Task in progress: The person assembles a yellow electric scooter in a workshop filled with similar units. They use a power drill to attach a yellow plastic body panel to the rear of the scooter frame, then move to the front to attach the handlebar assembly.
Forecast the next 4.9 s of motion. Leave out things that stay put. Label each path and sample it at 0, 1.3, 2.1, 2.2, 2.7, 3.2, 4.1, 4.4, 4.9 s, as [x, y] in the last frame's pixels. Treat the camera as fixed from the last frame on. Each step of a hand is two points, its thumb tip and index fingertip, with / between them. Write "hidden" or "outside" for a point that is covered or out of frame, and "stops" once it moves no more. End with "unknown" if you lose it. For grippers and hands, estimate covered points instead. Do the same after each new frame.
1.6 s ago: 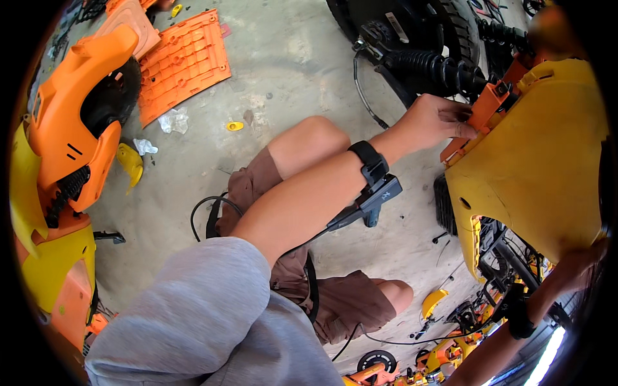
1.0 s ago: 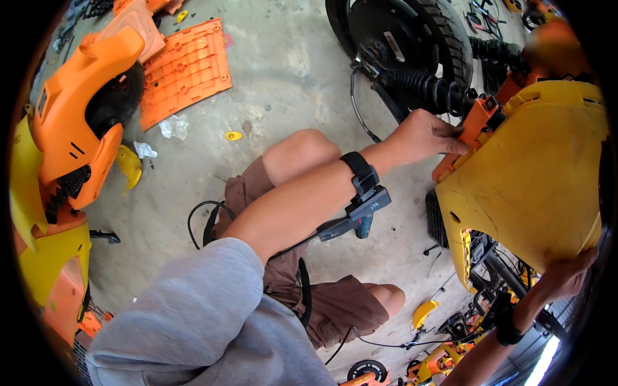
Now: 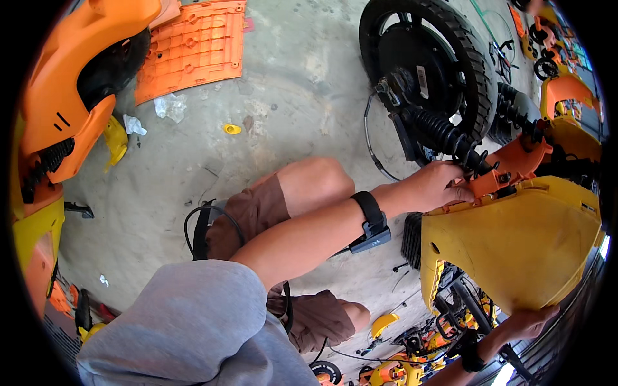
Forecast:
large yellow plastic body panel: [517, 241] [524, 251] [521, 249] [521, 250] [518, 252] [514, 251] [499, 222] [506, 229] [511, 229]
orange plastic inner fender: [504, 169] [504, 171] [504, 172] [504, 173] [506, 171] [504, 171] [466, 184] [460, 180] [457, 181]
left hand: [470, 202]/[468, 180] [479, 198]/[479, 181] [473, 207]/[475, 187] [469, 212]/[476, 187] [467, 209]/[472, 179] [470, 207]/[468, 189] [464, 226]/[465, 178] [458, 219]/[458, 173] [458, 216]/[462, 179]
right hand: [554, 311]/[551, 298] [551, 312]/[553, 302] [551, 316]/[550, 304] [549, 319]/[548, 306] [545, 316]/[551, 310] [551, 316]/[551, 306] [529, 288]/[531, 281] [549, 297]/[525, 299] [548, 300]/[533, 299]

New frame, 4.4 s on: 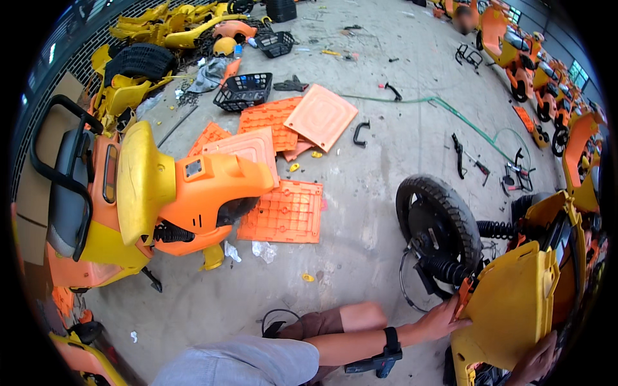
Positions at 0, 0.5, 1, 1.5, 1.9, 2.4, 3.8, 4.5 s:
orange plastic inner fender: [465, 292] [462, 294] [457, 292] [457, 294] [462, 296] [462, 295] [461, 294] [483, 275]
left hand: [467, 320]/[464, 289] [467, 317]/[467, 292] [461, 308]/[461, 296] [457, 296]/[455, 297] [461, 300]/[455, 298] [459, 301]/[451, 299] [453, 299]/[453, 289] [459, 296]/[474, 266]
right hand: [556, 328]/[539, 347] [552, 330]/[543, 341] [542, 327]/[542, 322] [537, 336]/[545, 327] [544, 332]/[554, 324] [543, 334]/[555, 327] unknown

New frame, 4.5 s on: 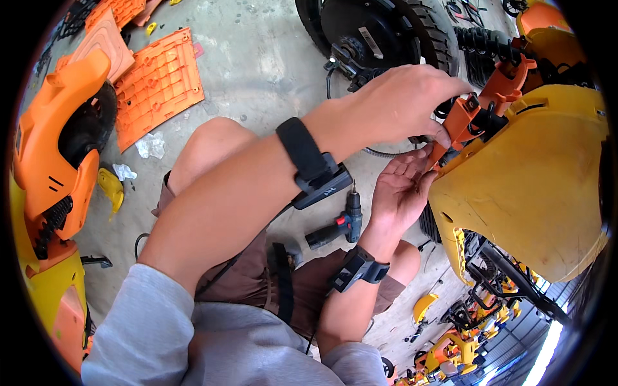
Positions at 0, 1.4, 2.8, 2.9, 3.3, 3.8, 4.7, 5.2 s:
large yellow plastic body panel: [526, 179] [529, 201] [510, 194] [510, 193] [507, 197] [509, 203] [506, 199] [501, 207]
orange plastic inner fender: [478, 108] [497, 112] [487, 130] [486, 128] [486, 127] [490, 130] [493, 125] [494, 124]
left hand: [446, 140]/[466, 90] [464, 167]/[462, 108] [464, 169]/[449, 105] [465, 166]/[451, 102] [463, 168]/[450, 102] [466, 169]/[448, 107] [466, 165]/[451, 108] [464, 161]/[448, 108]
right hand: [439, 177]/[435, 151] [543, 270]/[561, 274] [447, 213]/[434, 169] [446, 214]/[436, 168] [448, 212]/[438, 171] [427, 178]/[435, 169] [431, 173]/[435, 163] [437, 170]/[441, 162]

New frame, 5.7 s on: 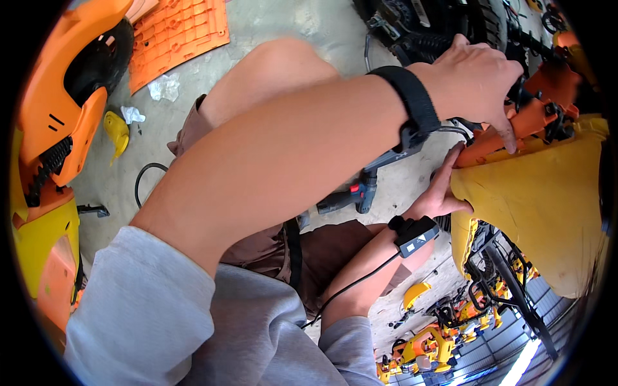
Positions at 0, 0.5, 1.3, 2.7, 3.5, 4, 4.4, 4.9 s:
large yellow plastic body panel: [536, 203] [547, 196] [560, 217] [569, 217] [542, 206] [541, 212] [539, 216] [544, 231]
orange plastic inner fender: [529, 116] [528, 112] [535, 123] [536, 115] [536, 115] [516, 117] [529, 124] [533, 123]
left hand: [506, 151]/[500, 91] [474, 160]/[469, 148] [477, 154]/[471, 136] [501, 176]/[474, 147] [503, 149]/[493, 146] [478, 164]/[481, 138] [474, 154]/[489, 130] [476, 148]/[480, 137]
right hand: [479, 213]/[474, 158] [483, 213]/[474, 166] [529, 273]/[528, 276] [573, 284]/[576, 296] [571, 283]/[574, 297] unknown

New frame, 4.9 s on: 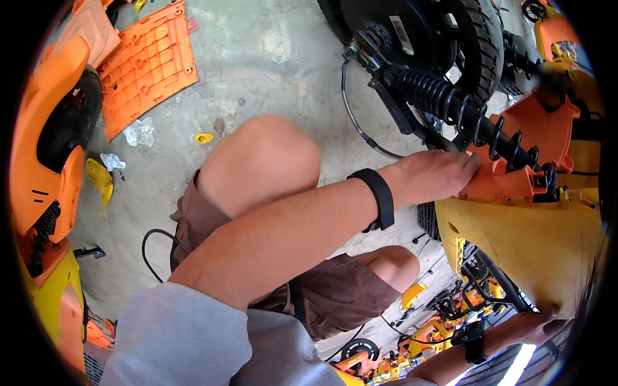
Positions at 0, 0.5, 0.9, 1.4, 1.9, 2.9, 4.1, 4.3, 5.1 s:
large yellow plastic body panel: [531, 246] [542, 263] [542, 257] [548, 241] [541, 247] [543, 253] [546, 228] [526, 244] [510, 218]
orange plastic inner fender: [521, 150] [520, 151] [519, 151] [525, 145] [528, 148] [530, 145] [522, 159] [519, 173] [501, 192]
left hand: [460, 179]/[464, 168] [451, 179]/[471, 158] [443, 190]/[467, 158] [486, 217]/[482, 170] [491, 195]/[488, 173] [490, 205]/[483, 169] [485, 225]/[486, 169] [489, 226]/[491, 166] [502, 237]/[510, 208]
right hand: [560, 304]/[564, 309] [555, 315]/[562, 314] [560, 313]/[565, 306] [553, 308]/[562, 305] [553, 316]/[558, 309] [557, 316]/[562, 307] [433, 243]/[433, 229] [424, 202]/[417, 179] [451, 208]/[446, 177]

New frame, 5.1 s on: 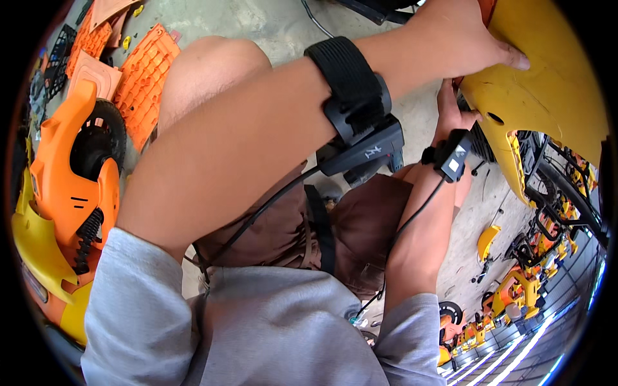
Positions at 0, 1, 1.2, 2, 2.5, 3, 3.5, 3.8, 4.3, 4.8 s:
large yellow plastic body panel: [546, 82] [560, 53] [552, 45] [551, 20] [564, 47] [557, 42] [553, 42] [549, 36] stops
orange plastic inner fender: [486, 10] outside outside outside outside outside outside outside outside outside
left hand: [527, 63]/[516, 30] [532, 74]/[502, 13] [524, 66]/[496, 13] [510, 47]/[487, 10] [516, 56]/[498, 24] [517, 56]/[494, 18] [518, 54]/[494, 18] [515, 54]/[492, 18] [515, 54]/[490, 14] [506, 50]/[486, 13]

